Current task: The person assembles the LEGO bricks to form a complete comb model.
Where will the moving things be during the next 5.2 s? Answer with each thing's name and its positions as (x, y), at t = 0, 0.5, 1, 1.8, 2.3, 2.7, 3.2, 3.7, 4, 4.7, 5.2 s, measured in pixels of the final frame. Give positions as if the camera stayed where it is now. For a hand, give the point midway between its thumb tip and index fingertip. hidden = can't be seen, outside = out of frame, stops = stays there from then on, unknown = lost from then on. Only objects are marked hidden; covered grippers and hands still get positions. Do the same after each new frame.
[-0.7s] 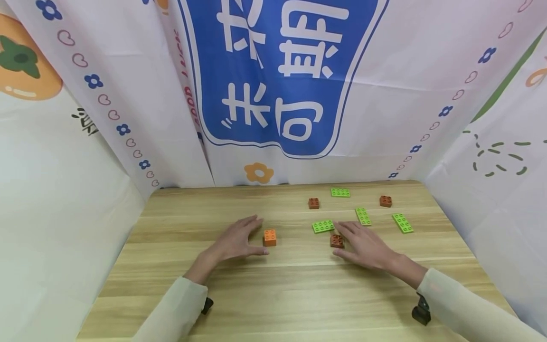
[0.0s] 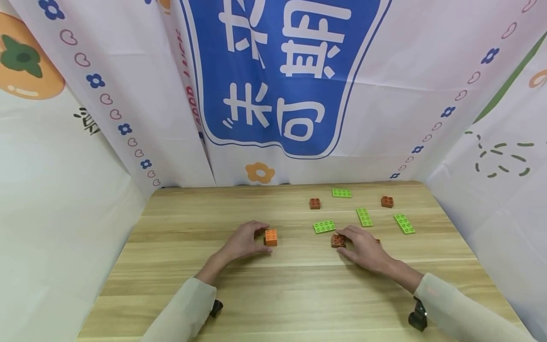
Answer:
brown square LEGO brick: (338, 241) (336, 241) (329, 238) (311, 233) (298, 231) (290, 230) (281, 230) (276, 231) stops
right hand: (329, 240) (326, 241) (320, 239) (303, 234) (290, 232) (282, 230) (273, 230) (268, 232) (265, 233) stops

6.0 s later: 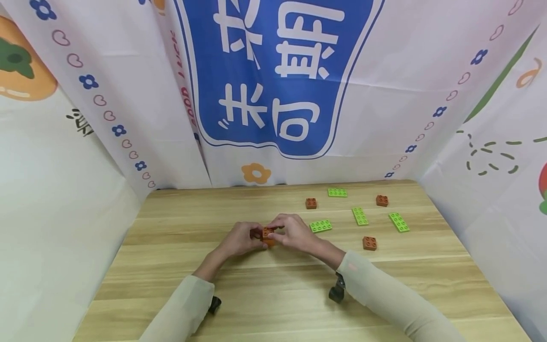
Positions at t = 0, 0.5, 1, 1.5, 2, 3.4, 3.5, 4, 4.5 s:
lime green LEGO plate: (320, 226) (320, 226) (320, 226) (320, 226) (320, 226) (318, 227) (318, 227) (316, 227) (308, 226)
right hand: (260, 231) (262, 230) (275, 228) (290, 226) (305, 227) (306, 227) (306, 228) (304, 226) (297, 227)

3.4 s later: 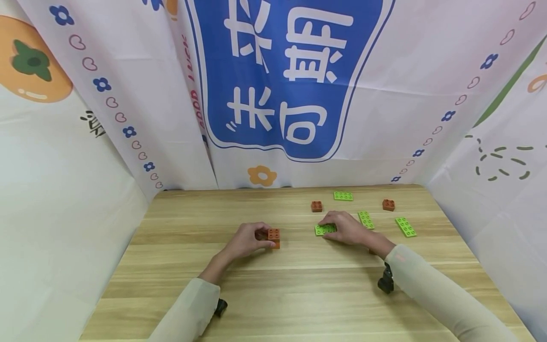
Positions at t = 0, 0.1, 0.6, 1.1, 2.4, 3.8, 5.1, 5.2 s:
lime green LEGO plate: (326, 229) (326, 229) (323, 229) (316, 228) (290, 228) (279, 231) stops
right hand: (312, 230) (311, 230) (309, 229) (302, 229) (277, 230) (266, 235) stops

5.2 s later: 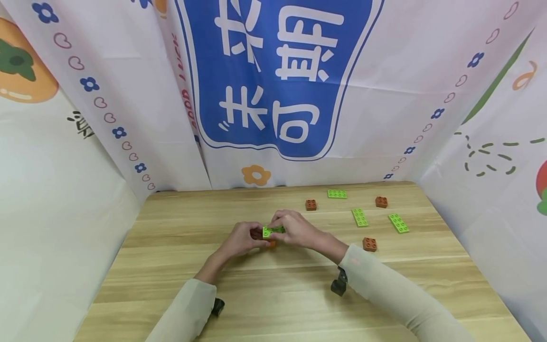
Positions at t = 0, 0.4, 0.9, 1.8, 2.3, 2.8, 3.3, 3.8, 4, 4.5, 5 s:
right hand: (261, 233) (261, 231) (272, 221) (293, 210) (299, 206) (302, 205) (302, 205) (302, 207) (302, 207) (300, 205) (293, 206)

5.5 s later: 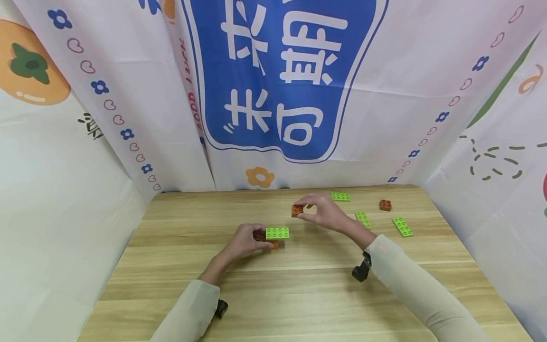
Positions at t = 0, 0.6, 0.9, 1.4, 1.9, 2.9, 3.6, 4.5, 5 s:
brown square LEGO brick: (297, 210) (288, 217) (283, 220) (277, 224) (274, 226) (272, 229) stops
right hand: (289, 211) (280, 218) (274, 221) (267, 225) (263, 228) (262, 229) (261, 230) (263, 230) (274, 225)

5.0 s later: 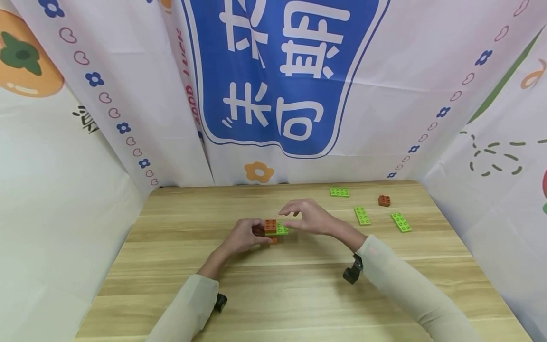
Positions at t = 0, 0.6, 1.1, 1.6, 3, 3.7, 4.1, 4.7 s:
right hand: (273, 221) (289, 212) (303, 205) (316, 197) (328, 194) (328, 194) stops

